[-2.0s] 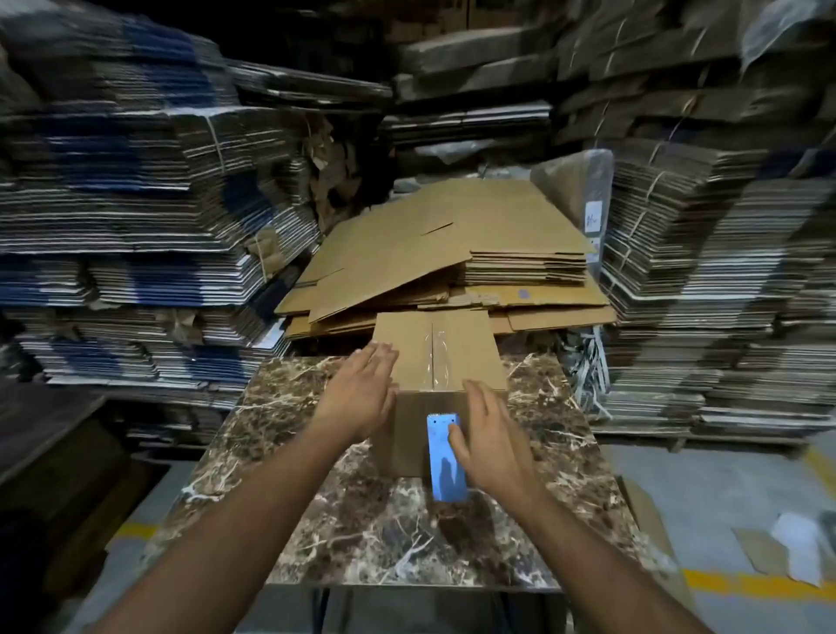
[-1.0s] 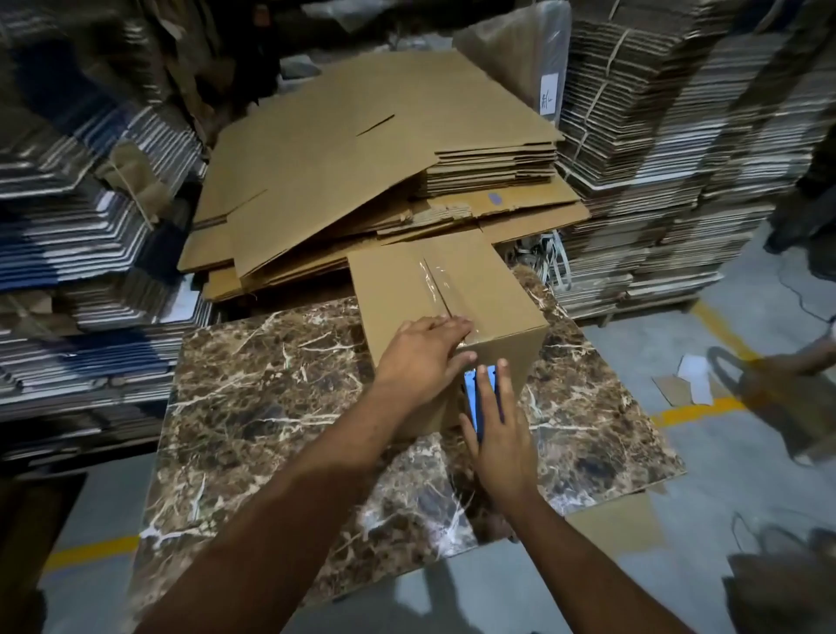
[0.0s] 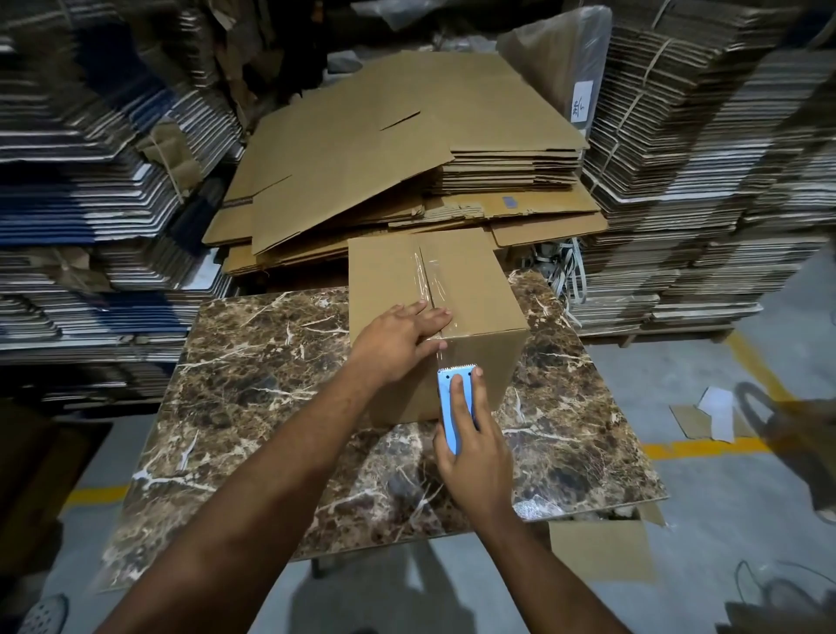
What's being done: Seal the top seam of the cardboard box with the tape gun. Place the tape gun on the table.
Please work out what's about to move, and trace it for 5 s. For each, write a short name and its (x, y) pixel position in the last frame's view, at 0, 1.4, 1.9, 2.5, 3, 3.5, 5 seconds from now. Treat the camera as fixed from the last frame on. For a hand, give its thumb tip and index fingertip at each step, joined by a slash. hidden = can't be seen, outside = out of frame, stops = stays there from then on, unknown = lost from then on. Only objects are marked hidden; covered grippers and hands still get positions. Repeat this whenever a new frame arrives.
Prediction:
blue tape gun with clear tape roll: (456, 409) (457, 422) (467, 415) (472, 440) (476, 449) (442, 366) (433, 286)
left hand: (445, 340)/(449, 310) (464, 342)/(453, 301) (464, 343)/(454, 302) (453, 369)/(446, 309) (457, 377)/(444, 309) (429, 362)/(424, 340) (418, 328)/(415, 302)
right hand: (440, 429)/(458, 377) (455, 425)/(463, 374) (467, 411)/(462, 364) (471, 439)/(467, 391) (476, 448)/(473, 400) (409, 406)/(481, 324) (445, 356)/(442, 319)

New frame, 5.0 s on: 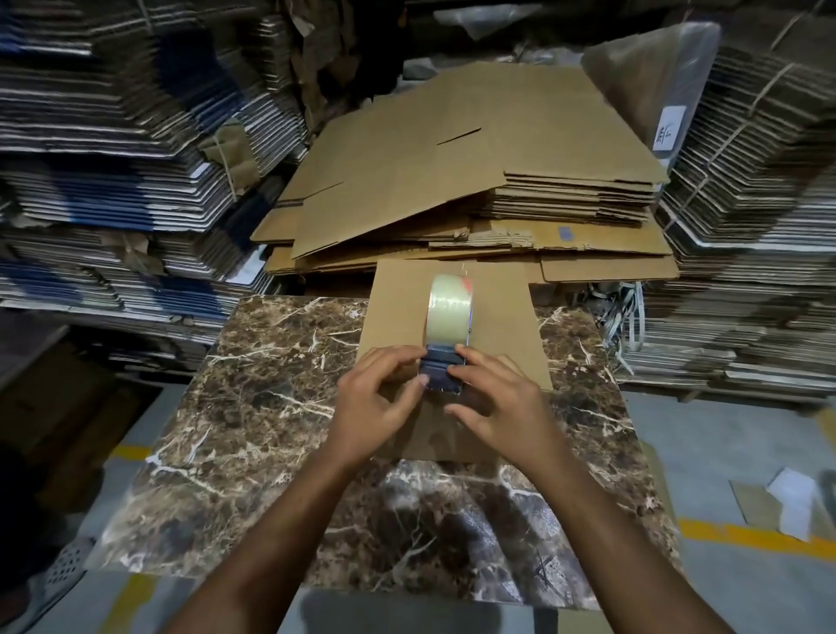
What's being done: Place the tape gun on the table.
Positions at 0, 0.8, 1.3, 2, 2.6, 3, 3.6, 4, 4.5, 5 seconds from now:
left hand: (422, 376)/(422, 348) (423, 378)/(428, 372) (431, 393)/(428, 389) (429, 394)/(432, 371) (436, 400)/(440, 380) (435, 395)/(441, 385) (438, 360)/(439, 356) (437, 362)/(440, 358) (432, 363)/(432, 348) (428, 363)/(432, 363)
right hand: (449, 412)/(452, 369) (452, 378)/(454, 381) (449, 400)/(453, 399) (457, 384)/(456, 384) (454, 384)/(456, 389) (458, 385)/(459, 393) (462, 368)/(471, 344) (466, 364)/(462, 370) (461, 372)/(455, 373) (465, 369)/(468, 351)

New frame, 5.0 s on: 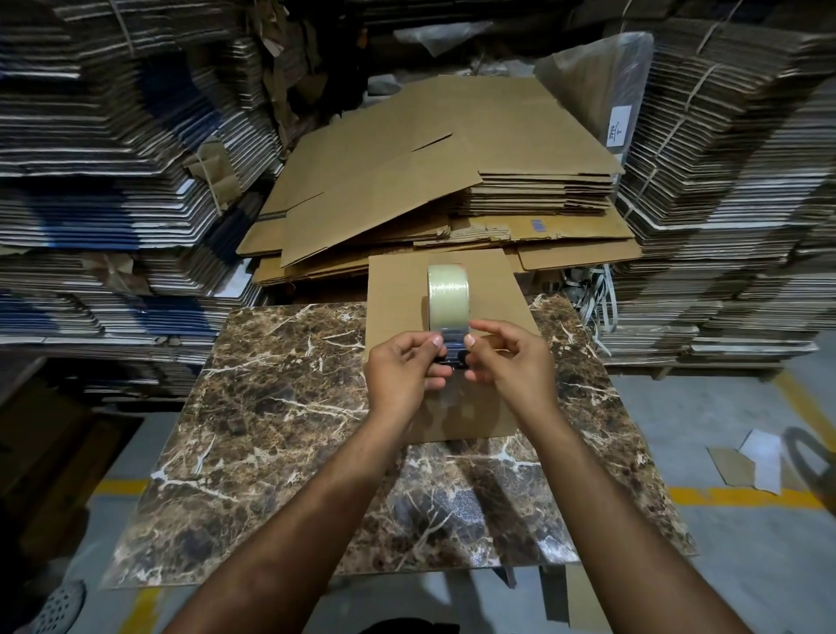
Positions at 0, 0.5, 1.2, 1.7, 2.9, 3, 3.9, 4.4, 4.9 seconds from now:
blue tape gun with clear tape roll: (449, 315) (448, 315) (449, 315) (451, 316) (451, 317) (452, 318) (345, 369) (286, 404) (277, 413)
left hand: (435, 340)/(438, 340) (435, 339)/(440, 347) (435, 343)/(436, 348) (442, 361)/(441, 359) (441, 368)/(428, 354) (437, 367)/(430, 354) (340, 409)/(350, 407) (291, 437)/(288, 440) (275, 436)/(269, 446)
right hand: (471, 339)/(471, 325) (468, 342)/(467, 346) (464, 350)/(466, 356) (464, 363)/(468, 364) (473, 367)/(482, 350) (474, 364)/(482, 345) (362, 428)/(369, 380) (297, 455)/(303, 420) (319, 464)/(313, 452)

